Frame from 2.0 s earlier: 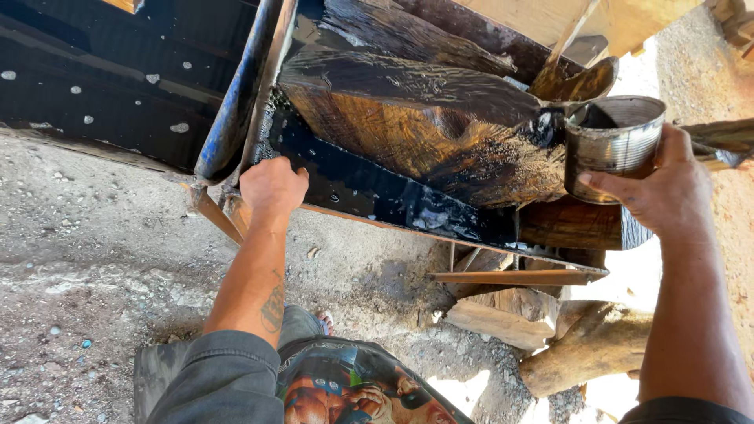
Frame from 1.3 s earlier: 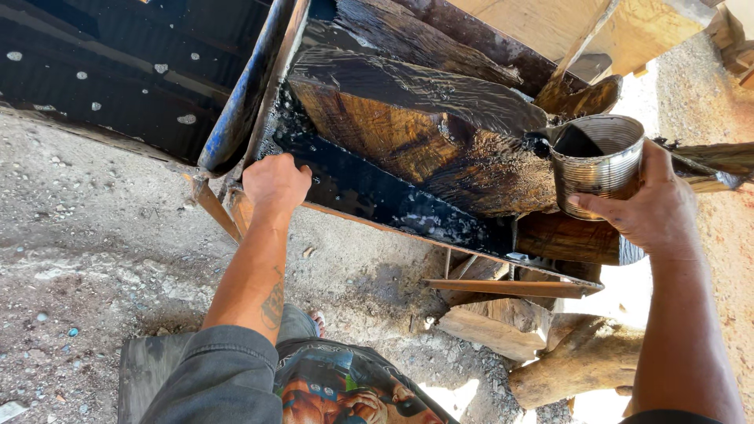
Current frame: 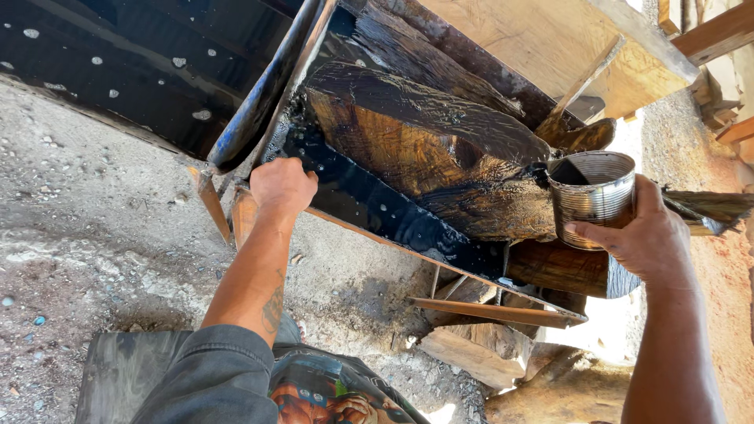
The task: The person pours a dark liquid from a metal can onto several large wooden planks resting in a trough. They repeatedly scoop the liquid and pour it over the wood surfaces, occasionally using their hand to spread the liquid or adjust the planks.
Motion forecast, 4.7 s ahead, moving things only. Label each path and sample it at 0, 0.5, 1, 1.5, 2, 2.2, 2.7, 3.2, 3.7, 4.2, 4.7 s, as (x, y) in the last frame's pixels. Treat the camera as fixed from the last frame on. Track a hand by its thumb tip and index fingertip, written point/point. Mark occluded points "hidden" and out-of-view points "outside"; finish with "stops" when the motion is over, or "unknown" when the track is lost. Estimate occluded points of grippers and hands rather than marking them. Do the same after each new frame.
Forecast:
ribbed metal can: (593, 198) (588, 198) (586, 198) (569, 182) (562, 168) (554, 160) (412, 196) (348, 185) (352, 181) (503, 193) (533, 192)
right hand: (571, 232)/(637, 180) (566, 234)/(630, 179) (565, 235)/(628, 177) (551, 221)/(608, 155) (549, 212)/(602, 133) (538, 206)/(592, 123) (412, 237)/(439, 172) (349, 218)/(361, 169) (347, 214)/(373, 165) (478, 218)/(530, 180) (509, 210)/(559, 184)

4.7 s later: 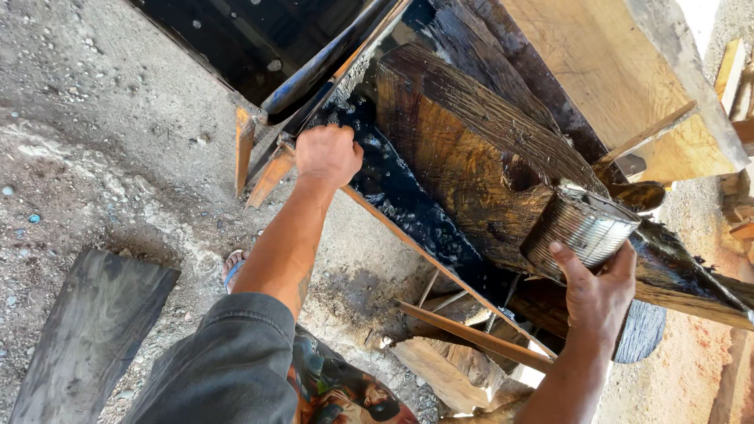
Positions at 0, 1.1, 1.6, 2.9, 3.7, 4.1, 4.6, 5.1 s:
ribbed metal can: (580, 233) (552, 194) (534, 178) (506, 130) (383, 185) (379, 171) (565, 209) (609, 276)
left hand: (353, 143)/(343, 148) (360, 143)/(350, 149) (361, 144)/(352, 150) (363, 143)/(353, 150) (354, 147)/(345, 153) (351, 148)/(341, 153) (352, 155)/(341, 158) (355, 177)/(342, 178)
right hand: (552, 245)/(607, 232) (523, 215)/(590, 183) (508, 201)/(574, 162) (482, 156)/(545, 100) (378, 212)/(406, 172) (372, 202)/(407, 161) (532, 228)/(593, 214) (582, 273)/(651, 294)

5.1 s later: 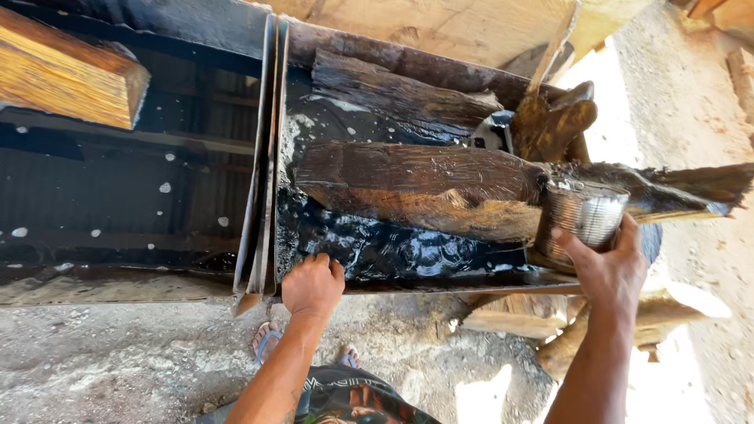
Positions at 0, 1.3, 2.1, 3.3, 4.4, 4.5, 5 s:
ribbed metal can: (580, 221) (554, 185) (437, 72) (549, 67) (338, 234) (347, 240) (371, 226)
left hand: (333, 261)/(324, 268) (344, 266)/(333, 270) (342, 266)/(331, 276) (340, 267)/(329, 275) (333, 258)/(325, 262) (332, 258)/(325, 262) (294, 303)/(290, 297)
right hand: (556, 236)/(622, 215) (534, 214)/(596, 163) (424, 97)/(469, 49) (535, 100)/(587, 56) (343, 257)/(357, 219) (352, 269)/(364, 222) (369, 249)/(380, 220)

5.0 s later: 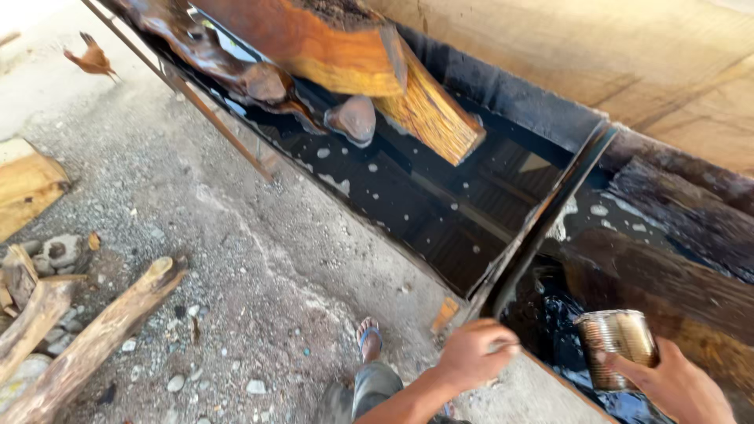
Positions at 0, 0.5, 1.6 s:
ribbed metal can: (616, 349) (470, 226) (426, 185)
left hand: (512, 350)/(509, 343) (332, 232)/(330, 229) (339, 177)/(332, 182)
right hand: (601, 367)/(631, 351) (459, 247)/(497, 211) (412, 204)/(450, 174)

